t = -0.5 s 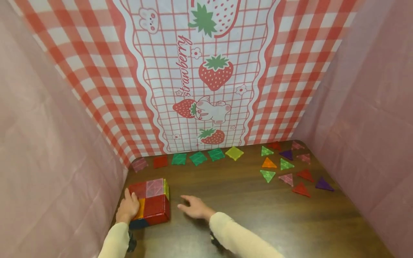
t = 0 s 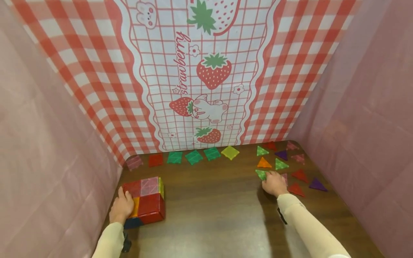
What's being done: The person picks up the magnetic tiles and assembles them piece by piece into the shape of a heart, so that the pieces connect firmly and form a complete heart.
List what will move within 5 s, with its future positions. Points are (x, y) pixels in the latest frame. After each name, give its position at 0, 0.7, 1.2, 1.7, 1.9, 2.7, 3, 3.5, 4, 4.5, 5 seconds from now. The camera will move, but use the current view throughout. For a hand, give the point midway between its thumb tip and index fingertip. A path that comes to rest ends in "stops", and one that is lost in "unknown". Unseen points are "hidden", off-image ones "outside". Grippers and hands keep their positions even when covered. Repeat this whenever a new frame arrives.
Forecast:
light green triangle tile: (261, 174) (228, 182) (206, 189) (200, 188) (199, 188) (199, 188) (201, 188) stops
orange triangle tile: (263, 163) (263, 163) (263, 163) (263, 163) (265, 164) (241, 171) (222, 179) (210, 183) stops
pink triangle tile: (284, 178) (284, 178) (284, 178) (284, 178) (284, 178) (284, 178) (284, 178) (284, 178) (284, 178) (284, 178) (265, 177)
left hand: (129, 188) (152, 178) (204, 192) (202, 195) (201, 196) (202, 196) (204, 196) (208, 197) (211, 195) stops
right hand: (267, 178) (235, 187) (214, 195) (240, 178) (257, 171) (244, 179) (228, 185) (215, 191) (217, 191) (265, 171) (277, 184)

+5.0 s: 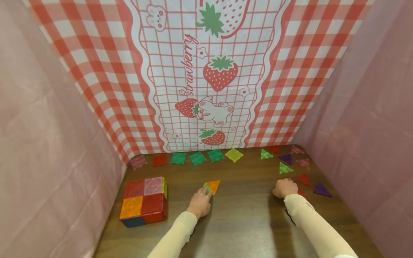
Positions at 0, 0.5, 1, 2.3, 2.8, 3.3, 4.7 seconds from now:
light green triangle tile: (207, 189) (207, 189) hidden (205, 182) (207, 171) stops
orange triangle tile: (214, 186) (214, 186) (214, 186) (212, 177) (214, 167) stops
pink triangle tile: (268, 180) (251, 178) (226, 184) (220, 180) (222, 169) stops
right hand: (281, 187) (253, 186) (229, 192) (226, 178) (226, 167) (225, 167) (274, 171)

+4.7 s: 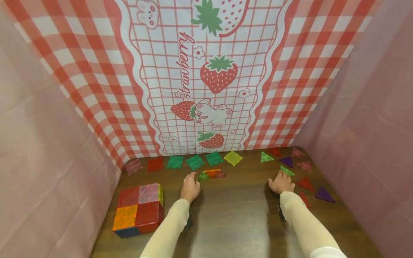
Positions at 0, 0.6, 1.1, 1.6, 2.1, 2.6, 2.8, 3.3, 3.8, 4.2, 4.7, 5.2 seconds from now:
light green triangle tile: (286, 171) (253, 183) (212, 194) (204, 194) stops
red triangle tile: (305, 200) (305, 200) (305, 200) (305, 200) (305, 200) (302, 198) (267, 189) (225, 192) (211, 193) stops
left hand: (201, 177) (207, 194) (209, 199) (207, 199) (207, 205) (207, 205) (208, 206) (210, 206) (210, 206) (213, 207) stops
right hand: (275, 175) (255, 189) (221, 199) (213, 202) (269, 185) (288, 198) (272, 195) (231, 197) (216, 195) (219, 197) (265, 185) (301, 191)

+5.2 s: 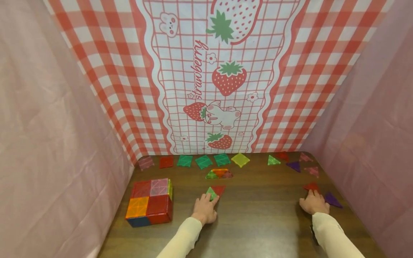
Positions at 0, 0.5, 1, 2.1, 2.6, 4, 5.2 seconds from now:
light green triangle tile: (211, 193) (211, 193) (211, 193) (211, 194) (211, 194) (213, 184) (211, 186)
red triangle tile: (312, 187) (274, 185) (241, 189) (226, 193) (227, 193) (228, 183) (228, 185)
left hand: (221, 202) (222, 201) (222, 202) (211, 197) (213, 196) (212, 184) (211, 184)
right hand: (307, 194) (275, 193) (245, 198) (235, 191) (232, 193) (233, 182) (288, 183)

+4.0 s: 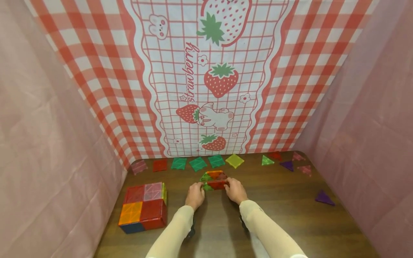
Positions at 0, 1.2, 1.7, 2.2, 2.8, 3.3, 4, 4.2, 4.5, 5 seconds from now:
purple triangle tile: (324, 199) (324, 199) (304, 194) (286, 189) (221, 201) (211, 206) stops
light green triangle tile: (267, 161) (267, 161) (267, 161) (267, 161) (267, 161) (267, 161) (267, 160) (267, 160) (267, 162) (260, 177)
left hand: (207, 186) (205, 186) (204, 189) (203, 200) (220, 204) (213, 209) (212, 206) stops
right hand: (228, 184) (281, 182) unknown

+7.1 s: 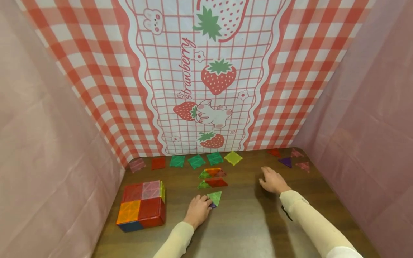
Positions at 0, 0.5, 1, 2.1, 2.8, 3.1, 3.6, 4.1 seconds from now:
purple triangle tile: (212, 205) (212, 206) (211, 205) (211, 205) (208, 204) (207, 203) (205, 195) (206, 195)
purple triangle tile: (286, 162) (285, 160) hidden (224, 202) (224, 203) (223, 202) (221, 194) (222, 194)
left hand: (215, 203) (215, 204) (215, 204) (215, 203) (209, 202) (208, 199) (206, 193) (206, 194)
right hand: (263, 174) (284, 166) unknown

